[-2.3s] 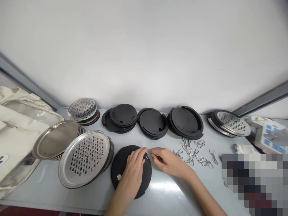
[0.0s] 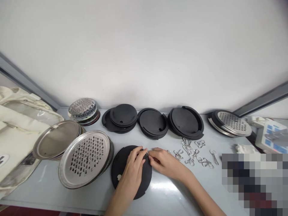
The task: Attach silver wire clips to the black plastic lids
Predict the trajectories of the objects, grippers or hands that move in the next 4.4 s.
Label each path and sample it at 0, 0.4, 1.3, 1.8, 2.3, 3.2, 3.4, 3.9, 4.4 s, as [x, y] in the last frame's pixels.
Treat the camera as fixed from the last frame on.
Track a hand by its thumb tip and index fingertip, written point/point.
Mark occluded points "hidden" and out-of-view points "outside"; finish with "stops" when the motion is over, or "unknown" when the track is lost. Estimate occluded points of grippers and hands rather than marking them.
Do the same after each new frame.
left hand: [143, 159]/[149, 150] [143, 159]/[149, 151] [143, 160]/[149, 157] [143, 160]/[148, 161] [144, 162]/[147, 162] [141, 161]/[142, 152] [140, 160]/[145, 150] [141, 161]/[149, 149] [141, 160]/[148, 150]
right hand: [152, 158]/[156, 164] [152, 158]/[157, 164] [148, 155]/[152, 165] [147, 158]/[152, 166] [146, 159]/[152, 168] [149, 151]/[154, 161] [149, 153]/[151, 162] [150, 154]/[152, 163] [150, 156]/[154, 163]

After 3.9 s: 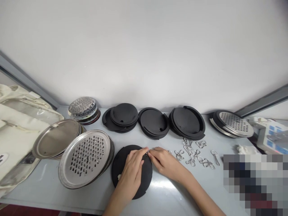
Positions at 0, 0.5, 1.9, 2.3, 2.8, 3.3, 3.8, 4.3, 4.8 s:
right hand: [151, 154]/[152, 163] [151, 156]/[155, 163] [153, 159]/[157, 164] [154, 161]/[157, 164] [156, 163]/[156, 163] [154, 160]/[156, 163] [155, 159]/[157, 163] [155, 157]/[159, 161] [154, 153]/[156, 159]

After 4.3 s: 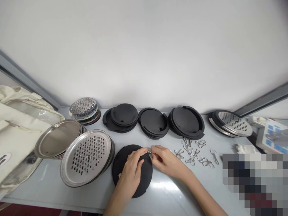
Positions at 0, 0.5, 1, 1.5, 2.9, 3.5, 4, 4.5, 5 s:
right hand: [155, 156]/[159, 160] [154, 152]/[156, 158] [152, 155]/[156, 162] [151, 156]/[155, 164] [151, 151]/[154, 159] [152, 153]/[153, 162] [151, 155]/[156, 163] stops

